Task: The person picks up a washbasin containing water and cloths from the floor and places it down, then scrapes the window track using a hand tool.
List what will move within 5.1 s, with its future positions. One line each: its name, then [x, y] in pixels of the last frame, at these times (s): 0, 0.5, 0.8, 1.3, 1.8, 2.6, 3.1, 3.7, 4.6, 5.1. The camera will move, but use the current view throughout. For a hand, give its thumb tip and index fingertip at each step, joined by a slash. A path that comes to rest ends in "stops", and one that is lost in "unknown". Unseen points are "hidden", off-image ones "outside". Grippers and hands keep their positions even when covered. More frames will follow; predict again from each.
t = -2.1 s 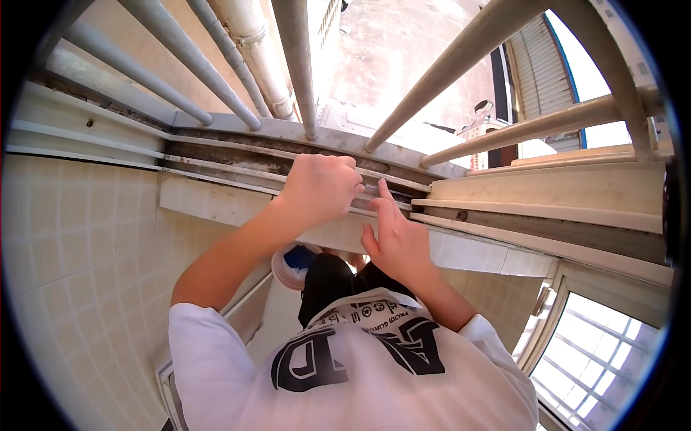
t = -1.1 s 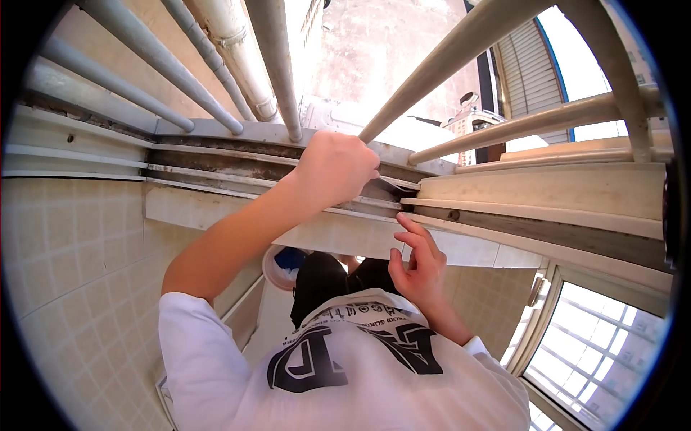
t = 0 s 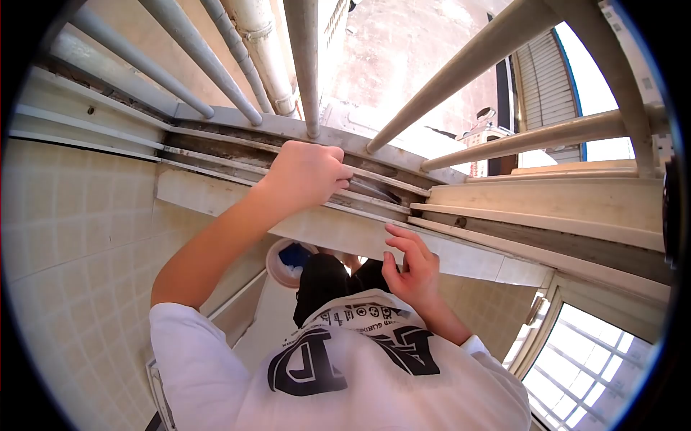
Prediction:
black crevice cleaning brush: [357, 183] [384, 200] [329, 191] [235, 168] [220, 161] [232, 164] [207, 160] [206, 161] [258, 165] [218, 149]
left hand: [339, 180]/[341, 174] [366, 200]/[363, 195] [312, 194]/[310, 189] [222, 177]/[221, 170] [202, 166]/[204, 160] [206, 169]/[207, 163] [196, 166]/[195, 163] [190, 169]/[192, 161] [240, 209]/[247, 195] [162, 182]/[159, 176]
right hand: [389, 252]/[392, 244] [390, 252]/[393, 243] [383, 252]/[386, 244] [365, 253]/[367, 245] [359, 253]/[361, 244] [331, 246]/[330, 237] [318, 241]/[317, 232] [298, 240]/[294, 226] [299, 202]/[278, 174] [237, 157]/[231, 144]

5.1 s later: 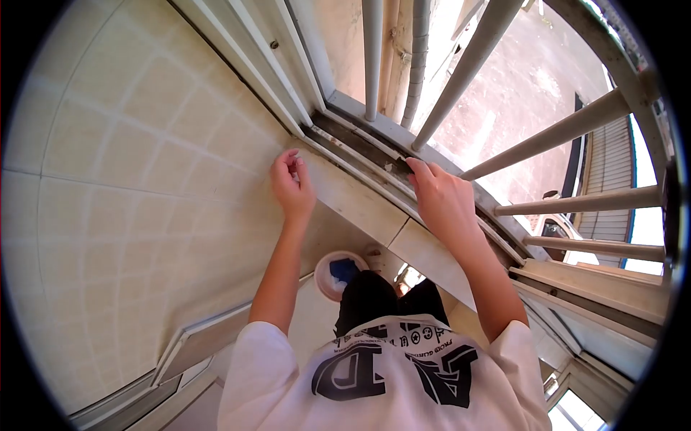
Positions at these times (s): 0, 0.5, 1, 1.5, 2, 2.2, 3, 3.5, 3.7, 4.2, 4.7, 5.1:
black crevice cleaning brush: [397, 162] [363, 138] [363, 132] [349, 122] [332, 119] [342, 118] [346, 128] [355, 122] [351, 129] [368, 148] [383, 151] [404, 161]
left hand: [300, 160]/[297, 152] [306, 152]/[306, 150] [307, 150]/[307, 150] stops
right hand: [414, 178]/[412, 164] [387, 153]/[381, 143] [394, 143]/[388, 138] [387, 138]/[377, 131] [371, 135]/[367, 133] [371, 138]/[371, 134] [378, 144]/[366, 131] [385, 138]/[383, 134] [387, 149]/[382, 146] [401, 169]/[390, 156] [410, 167]/[402, 159] [432, 177]/[426, 171]

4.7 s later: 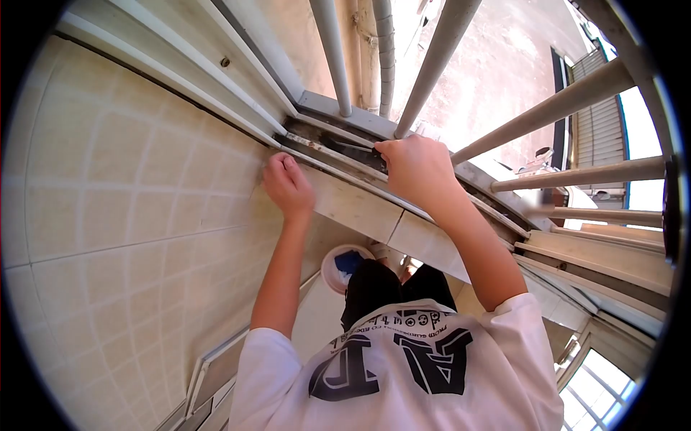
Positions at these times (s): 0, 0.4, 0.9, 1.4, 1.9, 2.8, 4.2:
black crevice cleaning brush: [364, 149] [388, 157] [347, 140] [442, 190] [394, 160] [425, 196] [431, 198]
right hand: [395, 160]/[385, 153] [420, 169]/[412, 163] [378, 144]/[368, 140] [469, 193]/[458, 190] [426, 170]/[413, 163] [464, 218]/[442, 202] [462, 238]/[445, 212]

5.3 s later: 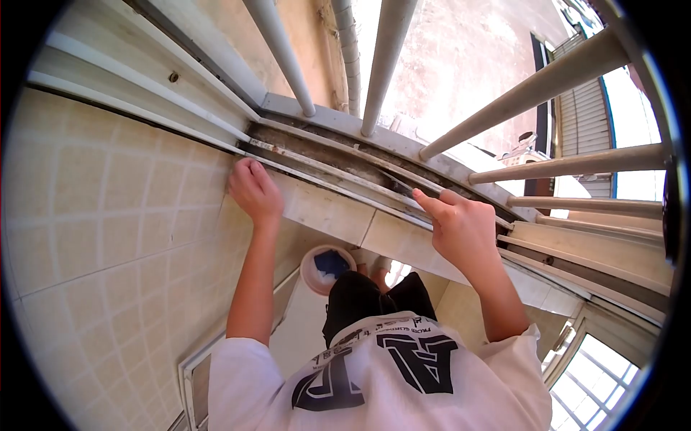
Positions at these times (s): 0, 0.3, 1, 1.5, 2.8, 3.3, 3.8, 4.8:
black crevice cleaning brush: [409, 186] [395, 189] [378, 183] [352, 170] [270, 153] [339, 177] [449, 230] [331, 175]
right hand: [442, 217]/[418, 198] [434, 218]/[413, 203] [411, 205]/[386, 190] [383, 186]/[365, 176] [310, 158]/[290, 151] [386, 190]/[369, 184] [483, 258]/[464, 238] [379, 196]/[355, 183]

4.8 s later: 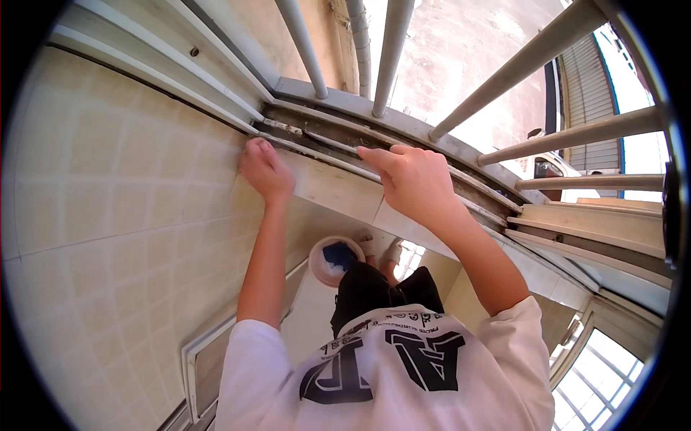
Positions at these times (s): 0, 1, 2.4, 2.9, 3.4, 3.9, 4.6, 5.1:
black crevice cleaning brush: [343, 147] [328, 123] [412, 175] [478, 218] [448, 203] [489, 229] [480, 225] [451, 208]
sliding window sash with frosted glass: [613, 280] [613, 280] [613, 280] [613, 280] [613, 280] [613, 280] [628, 275] [626, 279]
left hand: [265, 143]/[266, 143] [267, 143]/[266, 143] [266, 143]/[266, 142] [390, 220]/[400, 232] [443, 233]/[442, 241] [475, 227]/[458, 223] [465, 220]/[447, 215] [443, 205]/[422, 201]
right hand: [390, 168]/[367, 155] [367, 138]/[349, 128] [455, 188]/[442, 186] [486, 252]/[491, 230] [472, 287]/[495, 258] [542, 281]/[561, 268] [564, 253]/[567, 258] [566, 254]/[567, 256]

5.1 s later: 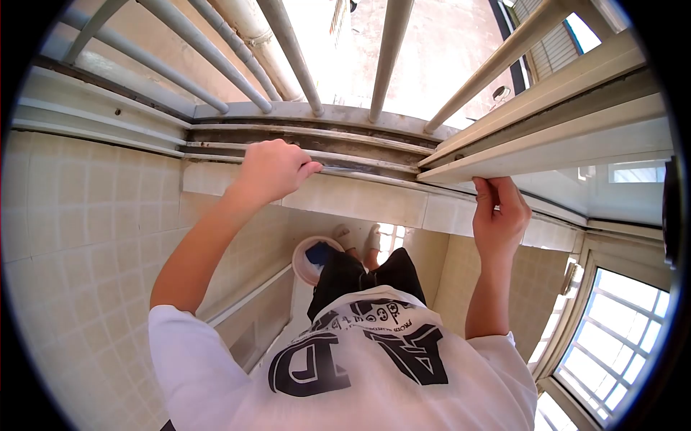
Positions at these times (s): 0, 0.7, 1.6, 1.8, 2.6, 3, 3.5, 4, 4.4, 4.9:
black crevice cleaning brush: [333, 168] [358, 167] [180, 170] [182, 173] [195, 190] [187, 214] [178, 219] [247, 203] [423, 210] [495, 202]
sliding window sash with frosted glass: [594, 185] [595, 188] [593, 194] [592, 195] [445, 54] [324, 33] [294, 41] [305, 60] stops
left hand: [319, 166]/[302, 170] [333, 165]/[316, 167] [169, 182]/[169, 193] [184, 191]/[185, 202] [203, 208]/[203, 197] [196, 230]/[199, 223] [187, 236]/[193, 228] [235, 230]/[236, 215] [383, 225]/[391, 213] [488, 209]/[485, 202]
right hand: [481, 177]/[484, 179] [481, 178]/[484, 177] [481, 177]/[485, 177] [484, 175]/[485, 177] [269, 141]/[293, 144] [181, 137]/[199, 137] [156, 137]/[165, 135] [298, 196]/[300, 185] [512, 241]/[516, 234] [558, 246]/[560, 241]

